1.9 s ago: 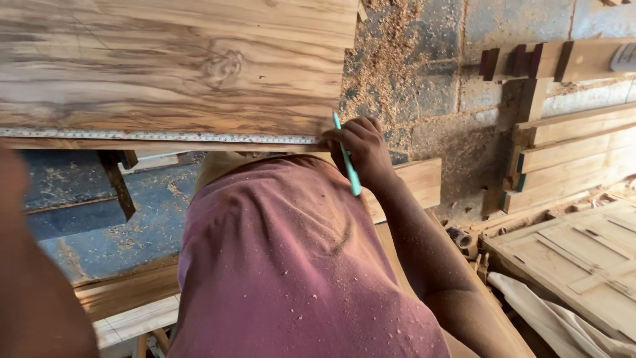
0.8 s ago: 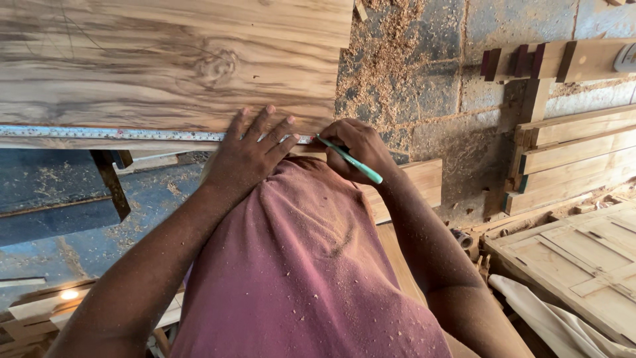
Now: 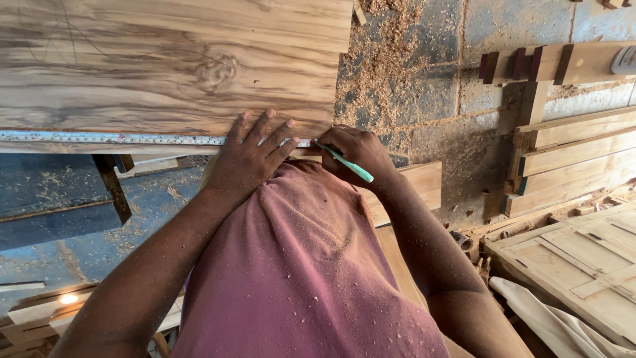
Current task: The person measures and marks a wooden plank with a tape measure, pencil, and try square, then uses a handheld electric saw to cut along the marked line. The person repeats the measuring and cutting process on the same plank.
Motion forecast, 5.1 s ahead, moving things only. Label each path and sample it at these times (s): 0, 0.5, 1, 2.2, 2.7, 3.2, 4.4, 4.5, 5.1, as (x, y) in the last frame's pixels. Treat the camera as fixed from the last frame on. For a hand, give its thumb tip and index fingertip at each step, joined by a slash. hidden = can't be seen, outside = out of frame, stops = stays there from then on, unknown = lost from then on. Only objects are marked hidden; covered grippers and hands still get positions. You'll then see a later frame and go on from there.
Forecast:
blue tape measure: (169, 139) (168, 140) (166, 139) (155, 139) (128, 144) (158, 52) outside outside outside
mint green pencil: (345, 162) (344, 162) (343, 163) (343, 153) (340, 163) (350, 117) outside outside outside
left hand: (282, 159)/(293, 138) (281, 159)/(292, 138) (281, 157)/(292, 138) (279, 157)/(293, 138) (255, 165)/(256, 143) (151, 52)/(137, 25) (301, 2)/outside stops
right hand: (326, 153)/(325, 144) (325, 151)/(324, 143) (324, 151)/(323, 144) (323, 142)/(333, 136) (326, 151)/(325, 147) (330, 103)/(329, 99) outside outside outside

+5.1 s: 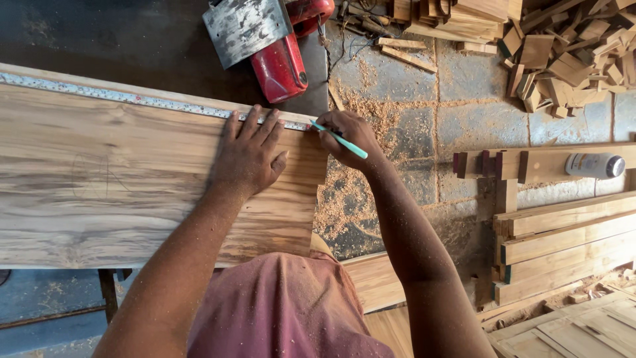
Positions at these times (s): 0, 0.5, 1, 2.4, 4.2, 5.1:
blue tape measure: (169, 103) (167, 104) (163, 103) (200, 273) outside outside
mint green pencil: (340, 139) (341, 136) (338, 135) (220, 269) (330, 246) (326, 244)
left hand: (285, 155)/(279, 120) (286, 154)/(279, 119) (286, 154)/(279, 119) (191, 283)/(175, 250) outside (261, 264)/(277, 246)
right hand: (327, 134)/(324, 123) (325, 133)/(320, 124) (322, 132)/(318, 124) (191, 283)/(201, 258) (319, 228)/(304, 234) (312, 228)/(305, 241)

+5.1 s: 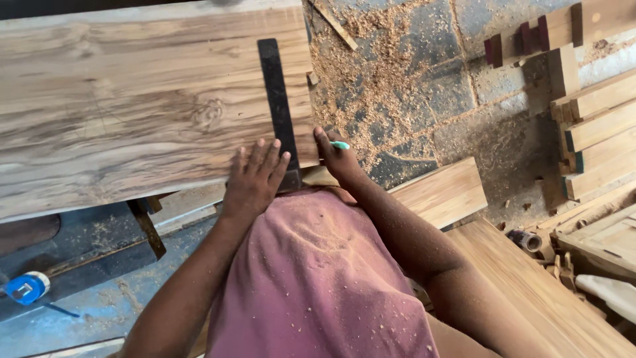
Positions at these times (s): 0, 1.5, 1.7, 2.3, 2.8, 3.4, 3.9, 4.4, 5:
mint green pencil: (339, 145) (331, 124) (315, 63) (339, 134) (317, 171) (309, 170) stops
black try square: (278, 114) (284, 112) (283, 110) (179, 219) (238, 84) (262, 82) (272, 84) stops
left hand: (276, 176)/(286, 154) (281, 172)/(290, 151) (281, 172)/(291, 151) (180, 228)/(188, 198) outside/(183, 12) (248, 37)/(224, 7) (250, 37)/(232, 4) stops
right hand: (319, 130)/(317, 149) (312, 142)/(320, 151) (304, 70)/(304, 72) (322, 124)/(315, 138) (293, 167)/(293, 168) (284, 168)/(288, 160) (273, 170)/(285, 144) (273, 168)/(289, 139) (274, 168)/(291, 139)

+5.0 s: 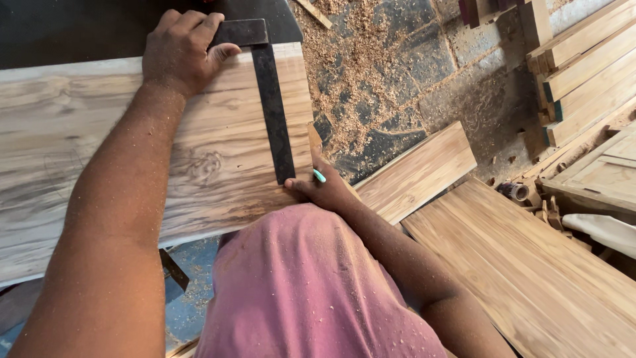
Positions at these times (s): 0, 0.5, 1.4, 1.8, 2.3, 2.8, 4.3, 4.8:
mint green pencil: (319, 176) (318, 176) (318, 175) (334, 165) (310, 86) (314, 113) (361, 171) (332, 130)
black try square: (270, 96) (270, 98) (270, 97) (271, 100) (272, 100) (271, 100) (250, 103) (114, 311)
left hand: (238, 57)/(214, 20) (236, 57)/(214, 20) (239, 58)/(214, 23) (237, 55)/(216, 21) (239, 57)/(214, 24) (238, 57)/(214, 24) (200, 57)/(172, 39) outside
right hand: (288, 183)/(298, 149) (287, 184)/(296, 149) (286, 184)/(295, 150) (318, 174)/(318, 148) (302, 85)/(300, 65) (304, 107)/(297, 100) (339, 159)/(334, 157) (307, 148)/(302, 125)

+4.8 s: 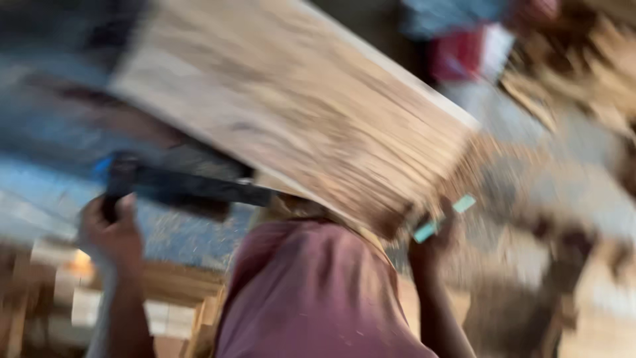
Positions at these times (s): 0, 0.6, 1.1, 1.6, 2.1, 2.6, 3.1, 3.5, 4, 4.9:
wide wooden plank: (283, 104) (283, 104) (283, 104) (284, 108) (285, 111) (360, 100) (369, 71) (367, 58) (387, 75) (419, 83)
mint green pencil: (443, 219) (197, 173) (206, 163) (206, 163) (206, 163) (206, 163) hidden hidden hidden hidden
black try square: (174, 184) (116, 130) hidden hidden hidden hidden hidden hidden hidden hidden
red handheld electric saw: (467, 35) (467, 35) (467, 35) (467, 35) (472, 24) outside outside outside outside (559, 228)
left hand: (125, 195)/(109, 199) (57, 127)/(25, 123) (195, 150)/(165, 126) unknown
right hand: (419, 214)/(434, 197) (227, 194)/(206, 179) (426, 247)/(429, 241) (523, 151)/(513, 152) outside/(498, 2) outside outside/(627, 216) outside outside (566, 235)/(567, 222)

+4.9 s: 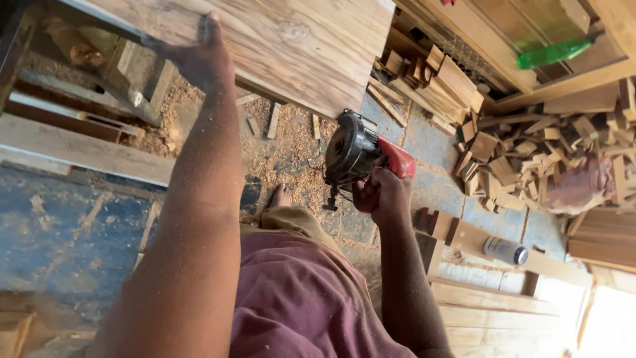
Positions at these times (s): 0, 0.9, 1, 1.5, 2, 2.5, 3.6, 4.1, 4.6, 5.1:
wide wooden plank: (263, 40) (266, 44) (268, 45) (267, 47) (264, 44) (262, 42) (257, 34) (251, 32) (244, 26) (237, 21)
red handheld electric saw: (365, 159) (359, 151) (360, 150) (360, 145) (361, 139) (363, 131) (370, 110) (372, 99) (375, 87) (378, 73)
right hand: (377, 173)/(377, 160) (375, 171)/(375, 164) (374, 170)/(376, 162) (377, 168)/(378, 161) (379, 163)/(378, 155) (382, 153)/(379, 143) (388, 128)/(389, 103) (392, 116)/(393, 112) (397, 103)/(395, 88) (399, 89)/(398, 61)

